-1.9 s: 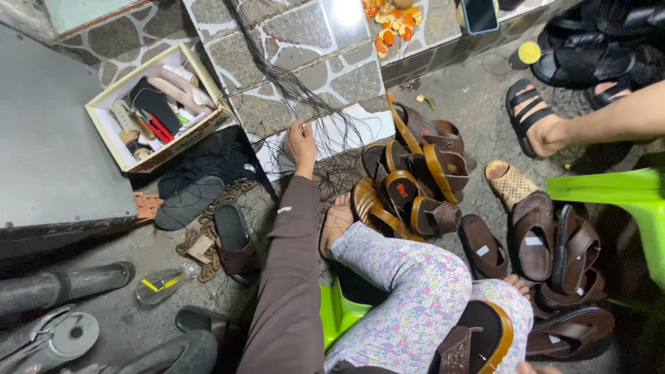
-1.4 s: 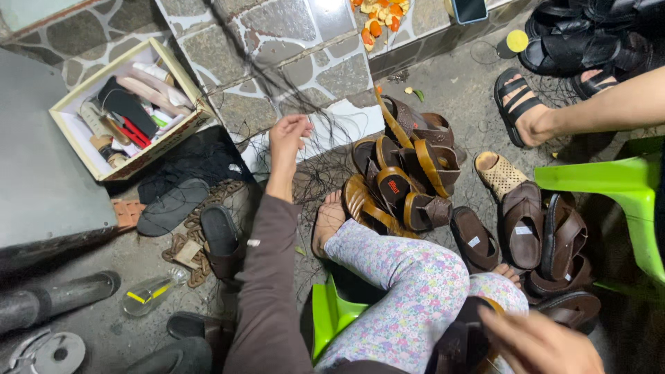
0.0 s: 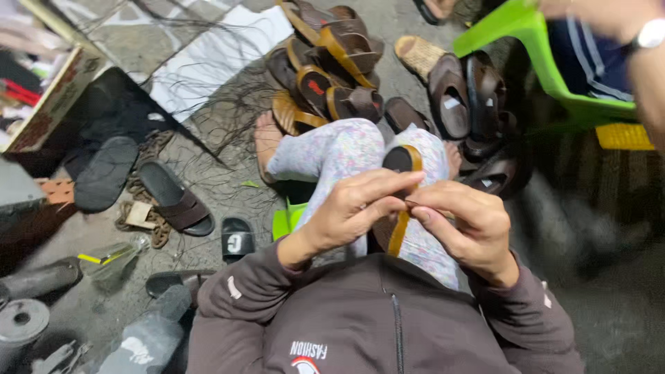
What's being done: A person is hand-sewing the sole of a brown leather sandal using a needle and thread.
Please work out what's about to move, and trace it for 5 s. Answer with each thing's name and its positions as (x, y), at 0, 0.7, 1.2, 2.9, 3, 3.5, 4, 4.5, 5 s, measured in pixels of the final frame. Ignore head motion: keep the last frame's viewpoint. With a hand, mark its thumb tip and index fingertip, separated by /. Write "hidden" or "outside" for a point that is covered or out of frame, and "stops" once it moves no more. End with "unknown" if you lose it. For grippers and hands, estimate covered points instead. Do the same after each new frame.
brown leather sandal with tan sole: (395, 208) (391, 200) (393, 198) (412, 205) stops
sewing awl with wooden handle: hidden (422, 205) (421, 204) (559, 261) (507, 256) (484, 240) (535, 236) (452, 245) (443, 242)
strand of black thread: (407, 197) (383, 185) (395, 203) (357, 180) (399, 192) (425, 193) (416, 194) (425, 200) (416, 212)
left hand: (403, 207)/(419, 175) (385, 191)/(388, 186) (389, 212)/(395, 211) unknown
right hand: (416, 214)/(411, 202) (425, 209)/(416, 198) (423, 209)/(412, 196) (542, 251)/(547, 234) (477, 245)/(488, 216) (451, 237)/(452, 207) (513, 235)/(514, 231) (424, 233)/(421, 226) (418, 232)/(415, 227)

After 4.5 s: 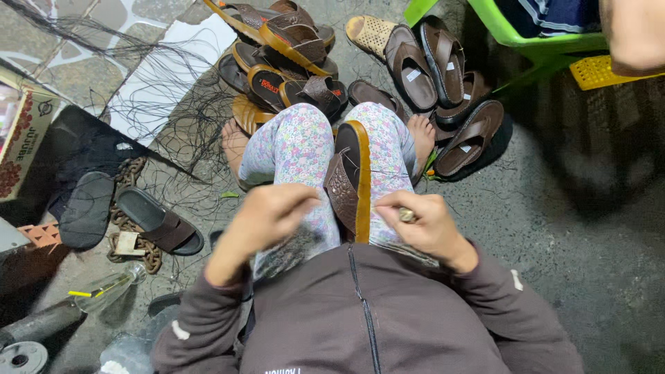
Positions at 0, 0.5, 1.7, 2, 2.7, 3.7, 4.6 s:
brown leather sandal with tan sole: (350, 183) (350, 183) (365, 181) (362, 180) (361, 181) (349, 184) (349, 184)
sewing awl with wooden handle: (405, 215) (403, 215) (405, 192) (443, 202) (512, 225) (457, 197) (426, 167)
strand of black thread: (372, 175) (373, 190) (384, 182) (405, 203) (416, 190) (392, 192) (382, 165)
left hand: (316, 202)/(321, 198) (347, 197)/(360, 194) (349, 204)/(356, 205) (342, 216)/(352, 210) (337, 212)/(352, 202) (336, 182)/(337, 183) (376, 172)/(374, 165)
right hand: (377, 208)/(372, 202) (377, 210)/(374, 205) (388, 186)/(387, 184) (429, 195)/(426, 190) (496, 222)/(499, 202) (426, 202)/(423, 201) (392, 160)/(394, 151)

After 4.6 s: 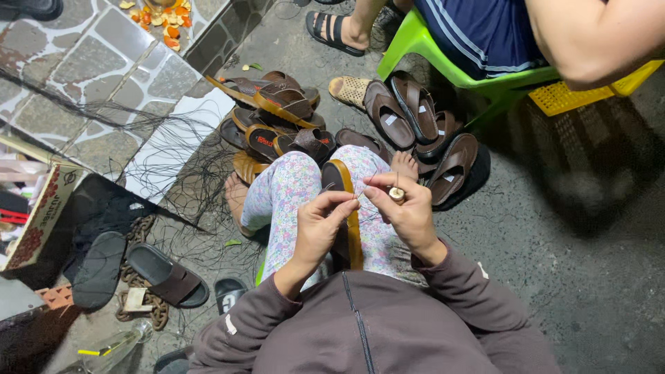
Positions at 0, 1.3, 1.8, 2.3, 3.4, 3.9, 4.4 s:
sewing awl with wooden handle: (396, 192) hidden (448, 217) (365, 206) (371, 200) (363, 197) (362, 198)
strand of black thread: (359, 194) (386, 230) (271, 207) (286, 188) (329, 196) stops
left hand: (356, 201)/(354, 196) (356, 225)/(364, 224) unknown

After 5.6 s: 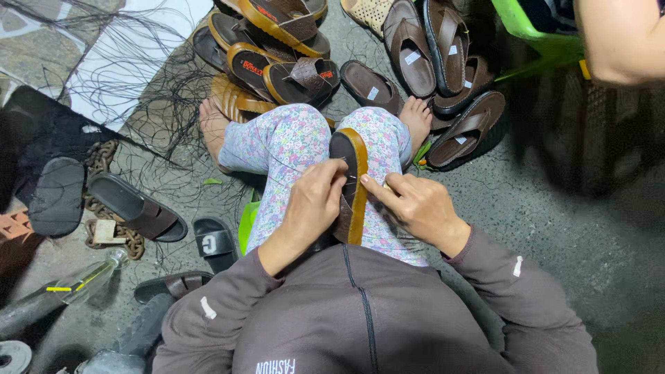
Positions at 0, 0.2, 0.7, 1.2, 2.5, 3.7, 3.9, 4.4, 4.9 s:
brown leather sandal with tan sole: (350, 189) (350, 187) (352, 187) (351, 186) (352, 187) (339, 182) stops
sewing awl with wooden handle: (384, 187) (383, 184) (435, 200) (402, 209) hidden (392, 179) (400, 175) (382, 184) (391, 182)
strand of black thread: (343, 175) (311, 171) (382, 183) (366, 202) (408, 179) (351, 151) (365, 182) (287, 165) (341, 171)
left hand: (342, 178)/(349, 168) (346, 186)/(347, 169) (343, 170)/(346, 158) (354, 196)/(352, 192) (347, 178)/(347, 173) (338, 92)/(344, 101) (319, 194)/(324, 194) (241, 118)/(229, 118) (359, 150)/(355, 126)
right hand: (382, 194)/(366, 180) (382, 192)/(364, 179) (439, 207)/(416, 190) (370, 210)/(373, 202) (477, 197)/(484, 186) (366, 189)/(370, 190) (387, 183)/(379, 172) (390, 188)/(365, 172) (396, 193)/(372, 172)

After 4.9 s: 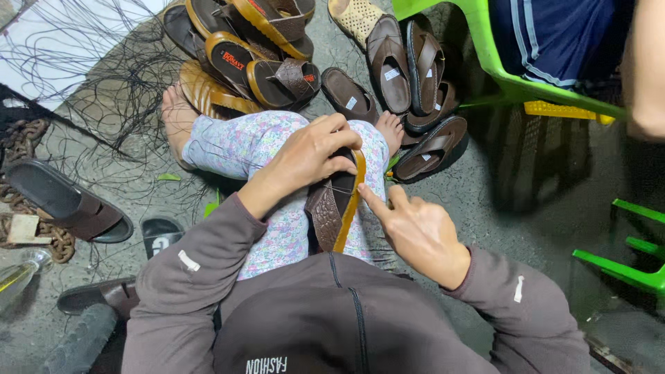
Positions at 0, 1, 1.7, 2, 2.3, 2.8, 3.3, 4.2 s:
brown leather sandal with tan sole: (336, 197) (345, 201) (347, 202) (347, 202) (344, 200) (346, 201) (350, 199) (349, 193)
sewing awl with wooden handle: (384, 203) (379, 198) (379, 199) (377, 197) (377, 197) (380, 200) (420, 218) (386, 239)
strand of black thread: (339, 189) (281, 172) (317, 208) (341, 185) (297, 178) (346, 190) (378, 209) (362, 227)
left hand: (359, 170)/(356, 145) (343, 200)/(337, 205) (320, 224)/(314, 227) (356, 215)/(359, 218) (341, 188)/(341, 178) (345, 202)/(343, 184) (334, 196)/(343, 199) (359, 217)/(349, 223)
right hand: (389, 214)/(366, 192) (378, 205)/(366, 194) (379, 208)/(365, 192) (378, 208)/(365, 193) (376, 205)/(362, 191) (378, 206)/(362, 192) (398, 230)/(396, 205) (364, 242)/(360, 230)

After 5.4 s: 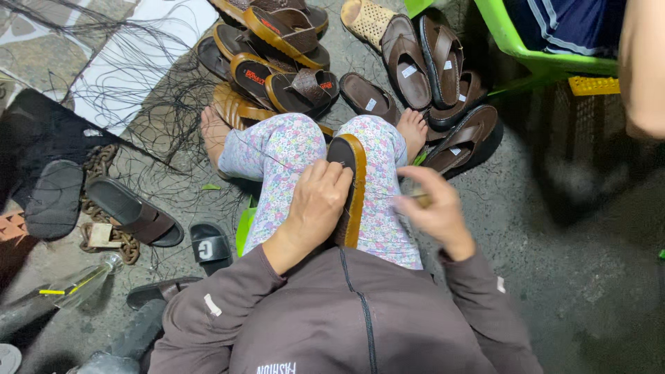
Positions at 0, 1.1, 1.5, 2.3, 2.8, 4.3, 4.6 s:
sewing awl with wooden handle: (421, 198) (396, 176) (392, 179) (387, 193) (388, 184) (383, 182) (382, 181)
strand of black thread: (372, 197) (348, 116) (343, 116) (277, 167) (342, 179) (354, 182) (351, 174)
left hand: (343, 179)/(348, 178) (319, 24)/(327, 36) (303, 17)/(311, 29) (151, 138)/(127, 136) (356, 161)/(360, 136) (350, 183)/(359, 182) (351, 184)/(353, 168)
right hand: (395, 195)/(403, 171) (378, 191)/(372, 189) (372, 194)/(370, 195) (389, 196)/(373, 177) (388, 193)/(367, 179) (382, 188)/(366, 176) (384, 190)/(367, 176)

